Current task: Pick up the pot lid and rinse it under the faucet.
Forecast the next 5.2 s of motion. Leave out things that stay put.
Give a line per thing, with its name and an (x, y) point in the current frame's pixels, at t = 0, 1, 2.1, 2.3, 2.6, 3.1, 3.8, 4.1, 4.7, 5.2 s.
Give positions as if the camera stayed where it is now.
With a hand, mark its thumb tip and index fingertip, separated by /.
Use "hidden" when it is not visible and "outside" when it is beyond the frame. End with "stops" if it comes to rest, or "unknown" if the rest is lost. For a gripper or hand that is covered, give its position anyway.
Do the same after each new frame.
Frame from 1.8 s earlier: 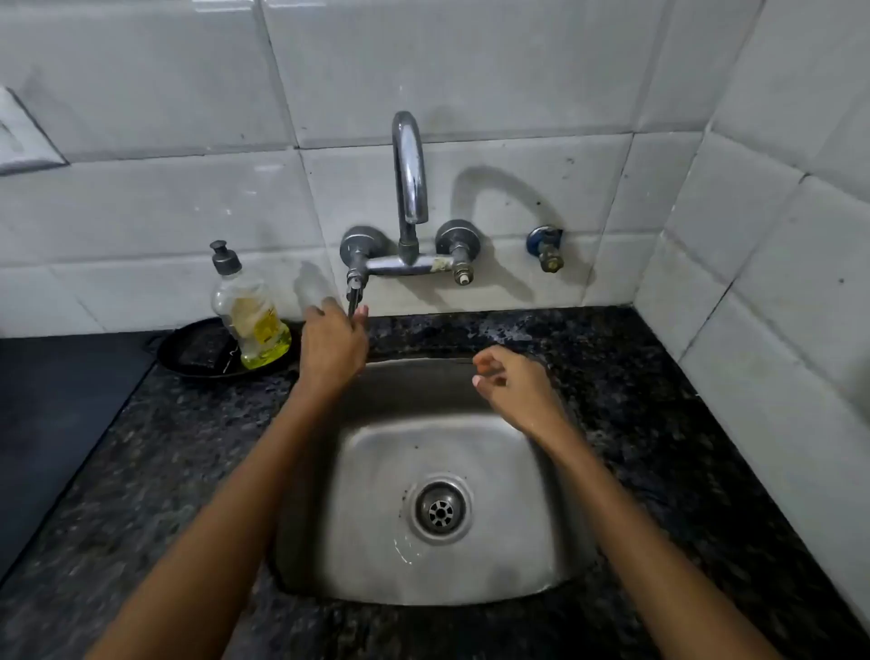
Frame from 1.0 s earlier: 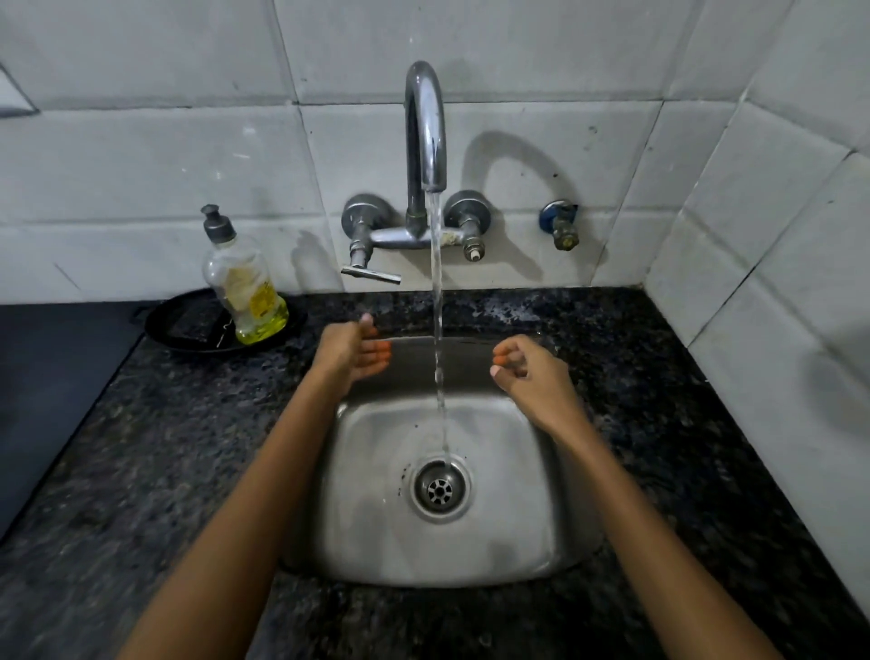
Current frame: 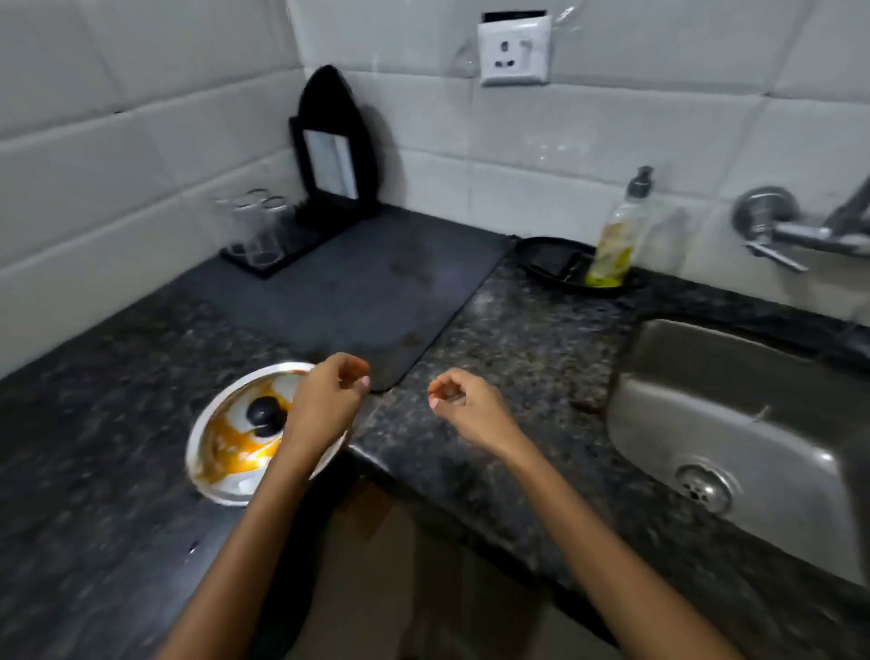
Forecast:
steel pot lid with black knob: (262, 431) (291, 443) (663, 372) (724, 384) (756, 410) (741, 442) (729, 420) (748, 440) (749, 438) (781, 443)
left hand: (365, 379)/(369, 372) (280, 423)/(260, 419) (706, 366)/(738, 363) (819, 374)/(810, 370) (717, 371)/(745, 370) (705, 390)/(728, 382) (696, 385)/(720, 376) (714, 387)/(738, 381) (719, 384)/(741, 377) (727, 392)/(755, 381)
right hand: (429, 401)/(428, 396) (364, 423)/(360, 415) (821, 401)/(796, 404) outside/(865, 403) outside (772, 382)/(777, 355) (744, 413)/(739, 384) (749, 369)/(765, 333) (751, 361)/(772, 336) (753, 382)/(734, 350)

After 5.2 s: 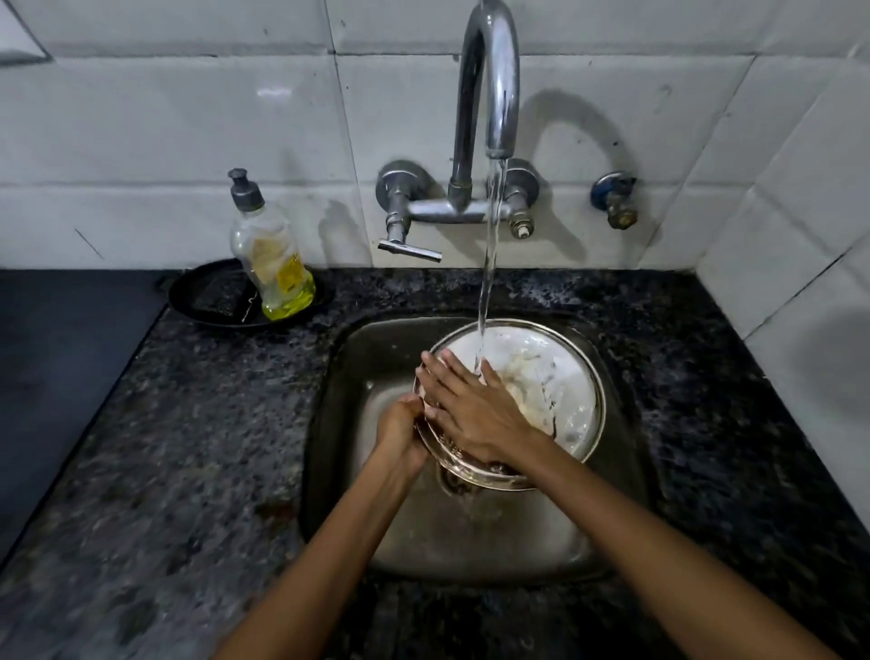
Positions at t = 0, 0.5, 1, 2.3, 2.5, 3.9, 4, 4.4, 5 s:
steel pot lid with black knob: (510, 403) (483, 397) (452, 379) (477, 381) (477, 390) (471, 397) (476, 401) (466, 407) (466, 405)
left hand: (426, 407)/(444, 388) (402, 400)/(405, 391) (388, 409)/(395, 391) (431, 348)/(448, 333) (443, 340)/(463, 341) (438, 351)/(464, 344) (465, 368)/(470, 345) (438, 379)/(463, 341) (456, 370)/(474, 349)
right hand: (432, 402)/(420, 358) (434, 397)/(435, 345) (473, 441)/(463, 423) (492, 286)/(529, 314) (445, 321)/(464, 315) (508, 281)/(488, 300) (501, 274)/(478, 303) (481, 267)/(463, 312) (493, 269)/(479, 317)

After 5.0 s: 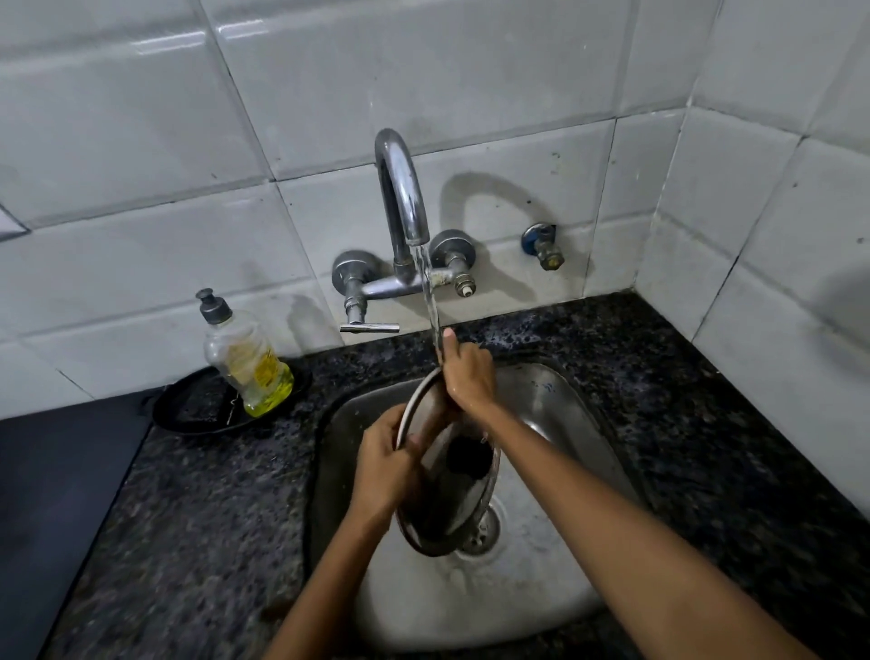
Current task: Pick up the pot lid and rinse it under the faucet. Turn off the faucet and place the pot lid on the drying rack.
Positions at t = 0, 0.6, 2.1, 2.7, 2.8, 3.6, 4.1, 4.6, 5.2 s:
chrome faucet lever handle: (370, 328) (370, 328) (370, 328) (370, 328) (370, 328) (358, 329) (356, 357) stops
steel pot lid with black knob: (447, 460) (441, 447) (483, 437) (448, 431) (431, 431) (466, 460) (457, 411) (442, 409) (425, 343)
left hand: (429, 430)/(439, 407) (371, 451)/(384, 441) (429, 414)/(437, 413) (368, 355)/(380, 378) (362, 358)/(363, 365) (354, 352)/(341, 344) (430, 434)/(430, 414) (379, 376)/(381, 354) (339, 312)/(340, 289)
right hand: (448, 329)/(446, 374) (409, 427)/(412, 407) (515, 358)/(514, 349) (454, 384)/(440, 392) (452, 382)/(446, 388) (498, 387)/(478, 384) (479, 380)/(466, 378) (510, 383)/(508, 351) (500, 291)/(495, 268)

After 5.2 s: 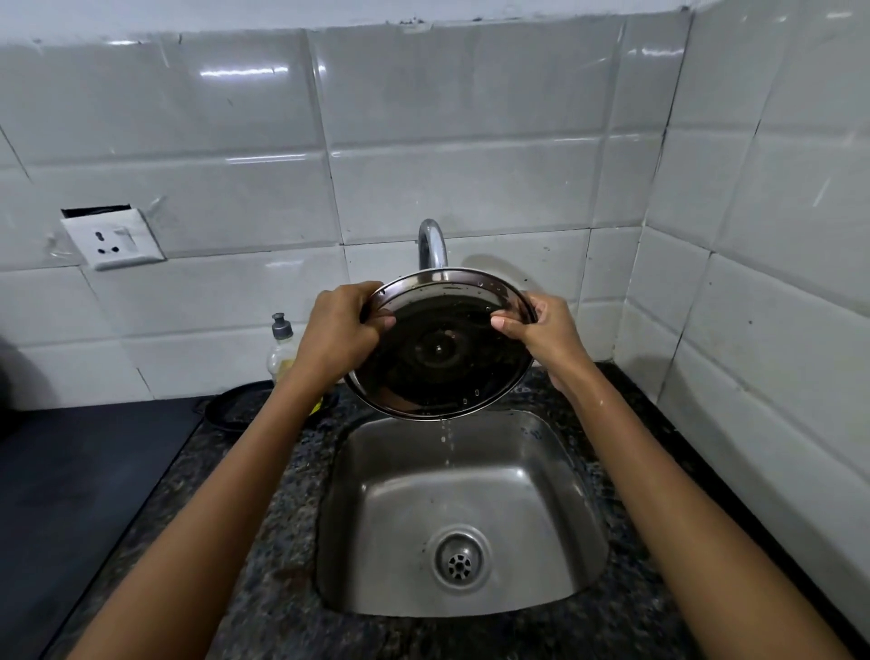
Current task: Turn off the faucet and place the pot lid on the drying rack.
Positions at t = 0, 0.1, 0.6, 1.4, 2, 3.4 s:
steel pot lid with black knob: (439, 344) (441, 342) (444, 337) (454, 402) (342, 446) outside
left hand: (390, 315)/(391, 304) (391, 310)/(393, 299) (396, 306)/(395, 296) (410, 376)/(409, 364) (275, 442)/(287, 451) outside
right hand: (490, 317)/(489, 304) (492, 314)/(491, 302) (498, 310)/(496, 297) (497, 378)/(509, 331) (401, 447)/(385, 448) outside

